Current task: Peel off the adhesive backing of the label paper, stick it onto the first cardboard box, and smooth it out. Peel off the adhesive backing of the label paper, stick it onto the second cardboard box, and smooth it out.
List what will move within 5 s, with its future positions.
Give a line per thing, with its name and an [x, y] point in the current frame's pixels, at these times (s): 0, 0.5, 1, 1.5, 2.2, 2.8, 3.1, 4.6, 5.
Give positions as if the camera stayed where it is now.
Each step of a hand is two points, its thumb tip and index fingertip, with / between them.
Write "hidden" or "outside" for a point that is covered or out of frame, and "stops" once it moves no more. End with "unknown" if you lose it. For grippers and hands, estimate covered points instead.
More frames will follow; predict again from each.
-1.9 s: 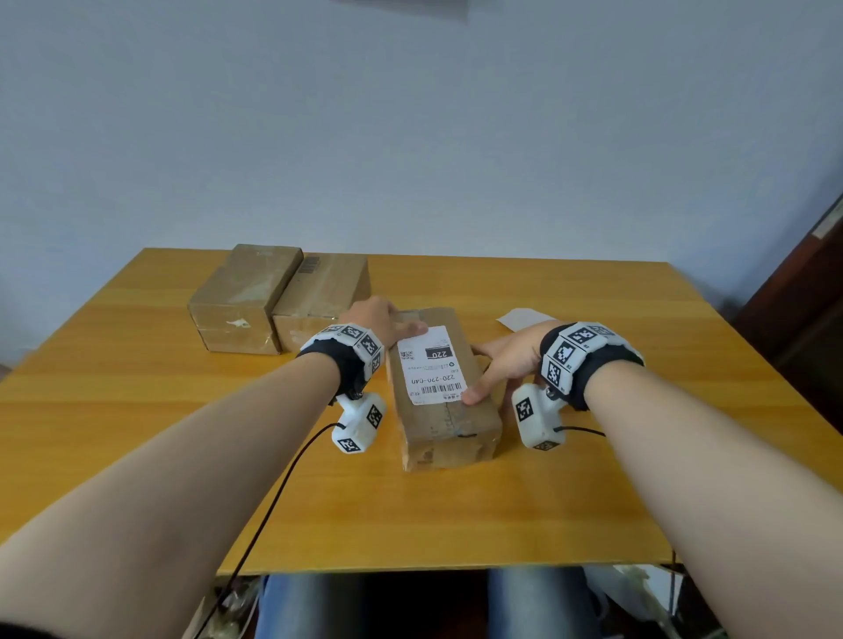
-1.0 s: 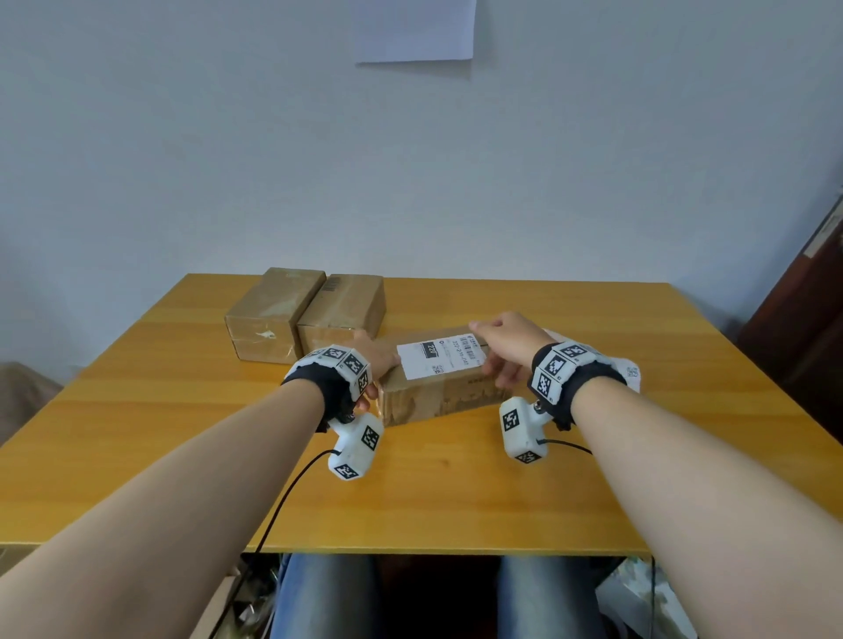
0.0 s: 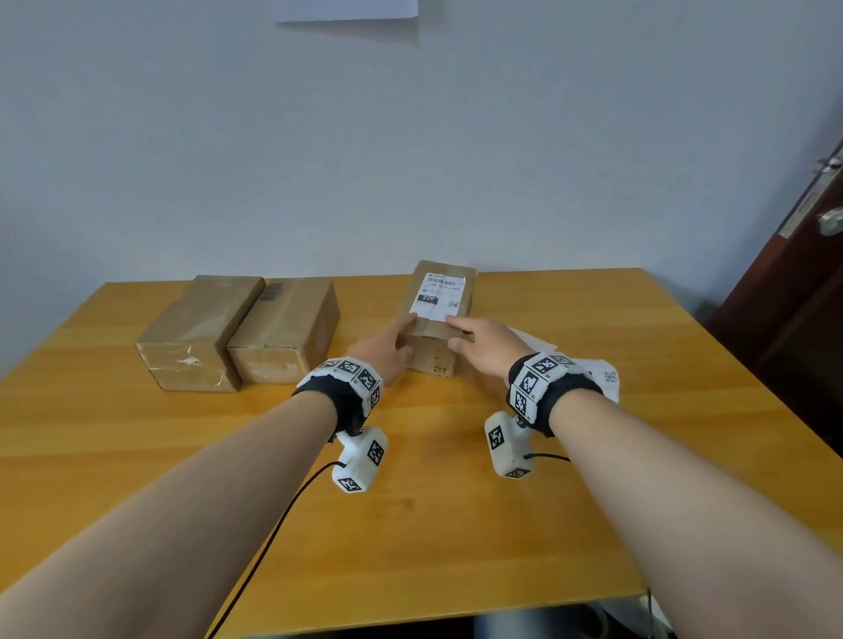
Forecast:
cardboard box with shipping label: [436, 315] [443, 283] [456, 264] [456, 261] [473, 257] [486, 264] [460, 330] stops
cardboard box with printed barcode: [285, 329] [285, 329] [285, 329] [285, 329] [285, 329] [285, 329] [285, 329] [424, 406] [424, 408]
white shipping label marked 070: hidden [532, 391] [532, 391] [532, 391] [532, 391] [532, 391] [532, 391] [505, 411] [487, 332]
blank white backing paper: [532, 341] [532, 341] [532, 341] [532, 341] [532, 341] [541, 326] [553, 291] [542, 334] [542, 334]
left hand: [410, 347]/[414, 310] [418, 318]/[417, 302] [438, 316]/[434, 289] [439, 315]/[432, 293] [459, 313]/[451, 291] [469, 312]/[459, 272] [437, 306]/[426, 275] [433, 378]/[406, 387] [429, 362]/[427, 334]
right hand: [451, 338]/[447, 314] [465, 313]/[459, 298] [471, 270]/[465, 255] [473, 261]/[462, 265] [511, 272]/[514, 282] [547, 331]/[562, 306] [572, 274]/[609, 261] [531, 388]/[518, 351] [497, 293]/[490, 277]

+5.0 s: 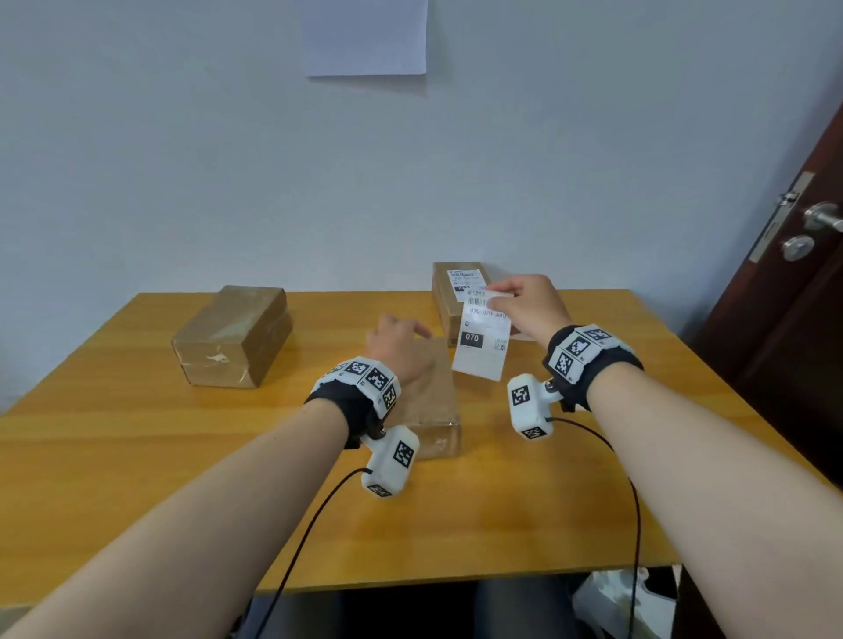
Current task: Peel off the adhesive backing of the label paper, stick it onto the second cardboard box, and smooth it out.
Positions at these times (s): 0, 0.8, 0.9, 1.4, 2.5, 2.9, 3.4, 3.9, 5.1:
white shipping label marked 070: [482, 335] [425, 319] [416, 319] [410, 320] [401, 319] [400, 321] [405, 308] stops
blank white backing paper: hidden hidden hidden hidden hidden hidden [421, 279] [425, 281] [442, 297]
left hand: [431, 360]/[429, 337] [428, 272]/[434, 270] [423, 270]/[432, 271] [416, 276]/[423, 282] [410, 265]/[419, 282] [404, 272]/[409, 287] [397, 275]/[408, 287] [388, 277]/[400, 288] [374, 278]/[383, 287]
right hand: [491, 302]/[485, 288] [436, 272]/[440, 275] [429, 274]/[436, 277] [420, 285]/[426, 282] [421, 278]/[417, 284] [421, 280]/[418, 288] [429, 282]/[425, 290] [439, 284]/[434, 290] [472, 291]/[465, 301]

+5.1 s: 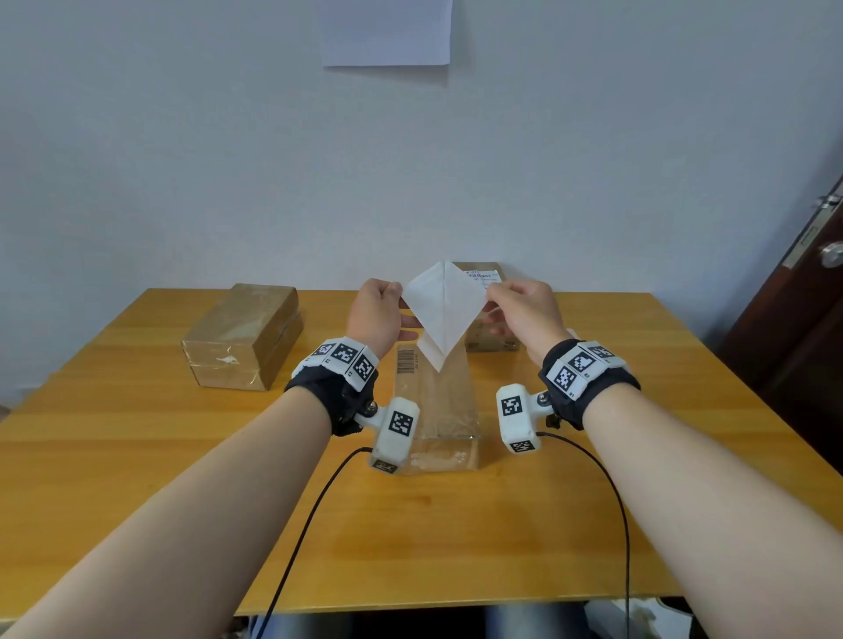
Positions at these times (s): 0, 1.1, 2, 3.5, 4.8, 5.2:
white shipping label marked 070: [428, 308] [412, 291] [416, 303] [436, 324] [436, 341] [438, 367]
blank white backing paper: [462, 302] [468, 282] [494, 297] hidden [555, 331] [555, 331]
left hand: [393, 281]/[401, 290] [367, 287]/[380, 290] [374, 313]/[386, 302] [429, 288]/[437, 299] [406, 377]/[397, 374] [419, 404]/[406, 405]
right hand: [494, 296]/[486, 306] [505, 291]/[497, 298] [541, 302]/[538, 302] [431, 299]/[434, 285] [456, 309]/[452, 311] [448, 341]/[449, 341]

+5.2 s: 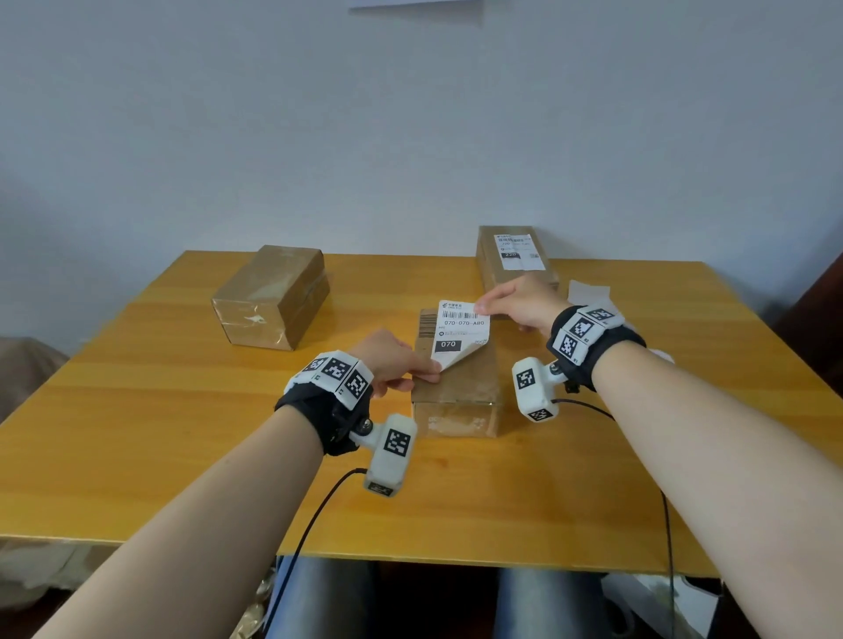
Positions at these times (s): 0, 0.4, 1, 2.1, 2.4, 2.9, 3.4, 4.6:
white shipping label marked 070: [460, 332] [459, 332] [459, 333] [452, 338] [451, 339] [456, 339] [456, 354] [430, 343]
left hand: [438, 368]/[426, 368] [443, 377]/[432, 381] [444, 376]/[433, 384] [445, 380]/[435, 382] [446, 373]/[435, 375] [453, 367]/[422, 347] [459, 362]/[440, 369] [460, 368]/[438, 384]
right hand: [472, 306]/[473, 306] [467, 310]/[469, 310] [468, 313]/[471, 312] [460, 317]/[468, 317] [460, 315]/[474, 314] [463, 315]/[483, 317] [462, 339]/[488, 329] [447, 321]/[465, 323]

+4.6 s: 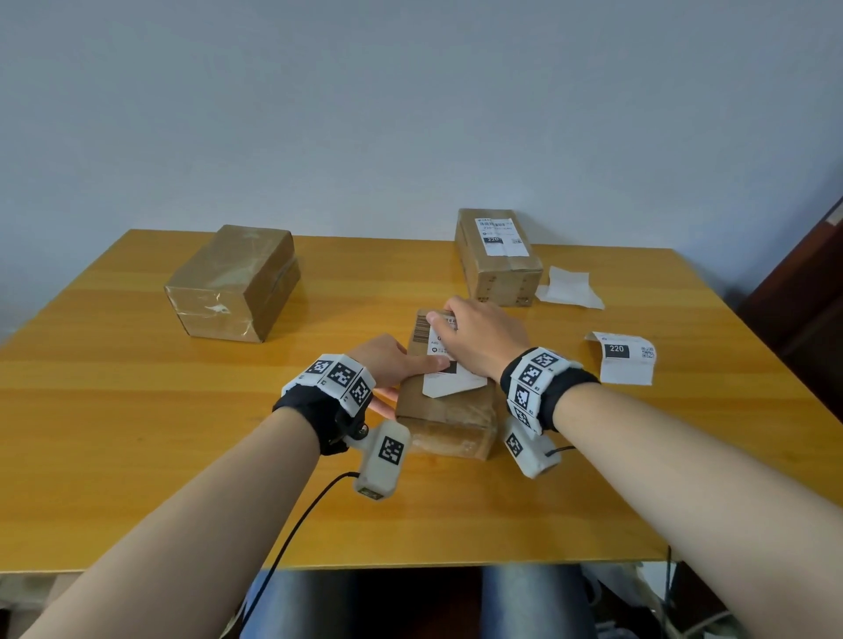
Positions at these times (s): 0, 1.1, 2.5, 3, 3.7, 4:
cardboard box with printed barcode: [448, 389] [448, 389] [423, 351] [438, 346] [442, 377] [441, 376]
left hand: [449, 360]/[424, 378] [438, 355]/[412, 366] [386, 351]/[376, 364] [409, 332]/[393, 315] [434, 365]/[415, 367] [434, 371]/[413, 368]
right hand: [433, 310]/[449, 311] [450, 285]/[477, 319] [462, 291]/[455, 286] [469, 320]/[501, 343] [420, 316]/[449, 298] [412, 317]/[442, 300]

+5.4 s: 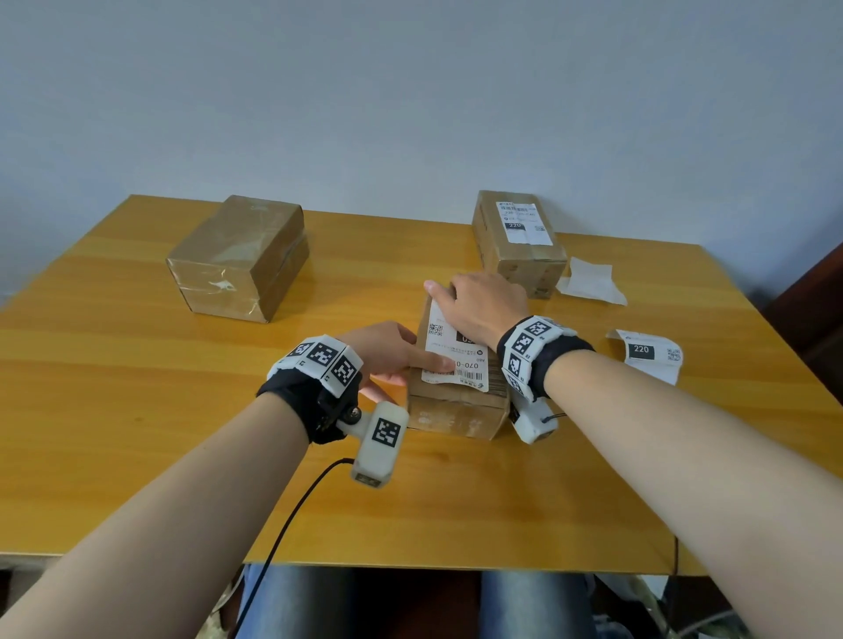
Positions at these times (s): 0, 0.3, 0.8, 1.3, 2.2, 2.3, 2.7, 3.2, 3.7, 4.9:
cardboard box with printed barcode: [458, 369] [459, 365] [462, 361] [452, 364] [417, 376] [411, 381] [403, 377] [410, 382] stops
left hand: [454, 370]/[428, 360] [458, 371]/[426, 355] [454, 366]/[422, 344] [435, 343]/[424, 340] [385, 279]/[369, 264] [388, 275]/[376, 257] [373, 269]/[381, 254] [418, 293]/[427, 280] [419, 298]/[412, 309] [390, 269]/[386, 295]
right hand: [430, 280]/[466, 312] [432, 269]/[471, 304] [446, 248]/[477, 284] [451, 261]/[474, 293] [469, 301]/[495, 347] [474, 296]/[488, 336] [437, 327]/[449, 298] [436, 324]/[449, 305] [436, 325]/[448, 301] [435, 322]/[441, 322]

